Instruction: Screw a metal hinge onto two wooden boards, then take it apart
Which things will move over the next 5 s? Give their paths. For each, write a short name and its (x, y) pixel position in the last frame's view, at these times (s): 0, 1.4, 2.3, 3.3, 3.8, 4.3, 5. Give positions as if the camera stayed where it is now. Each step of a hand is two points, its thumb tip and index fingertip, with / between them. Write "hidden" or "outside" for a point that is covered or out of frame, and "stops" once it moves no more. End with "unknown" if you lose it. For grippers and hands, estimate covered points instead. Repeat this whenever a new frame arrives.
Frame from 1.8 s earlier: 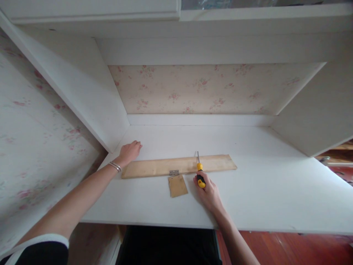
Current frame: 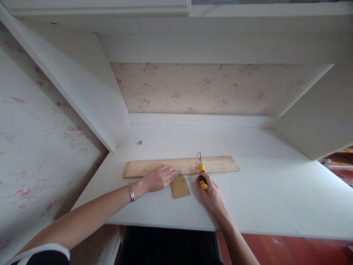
long wooden board: (182, 166) (182, 166) (181, 160) (163, 126) stops
small square wooden board: (180, 187) (180, 187) (180, 187) (180, 187) (179, 186) (180, 186) (158, 147)
metal hinge: (178, 173) (149, 143) stops
yellow and black screwdriver: (202, 172) (201, 170) (205, 170) (198, 168) (194, 164) (172, 145) (169, 143)
left hand: (172, 179)/(178, 177) (144, 144)/(146, 147) (167, 170)/(172, 157) (155, 131)/(159, 124) (179, 176)/(181, 166) (180, 200)/(185, 178) (153, 153)/(161, 148)
right hand: (199, 181)/(198, 175) (198, 180)/(198, 174) (201, 181)/(200, 175) (196, 177)/(193, 172) (189, 175)/(189, 169) (169, 156)/(170, 150) (166, 151)/(167, 145)

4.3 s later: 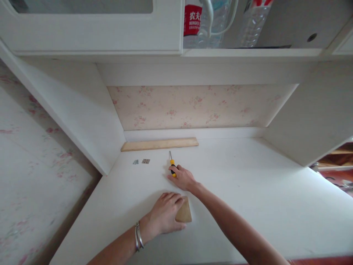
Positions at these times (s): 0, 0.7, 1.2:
small square wooden board: (183, 211) (156, 166) (154, 161)
left hand: (186, 230)/(189, 202) (151, 173)/(160, 168) (152, 167)/(156, 162)
right hand: (170, 176)/(170, 169) (165, 171)/(166, 164) (164, 168)/(166, 163)

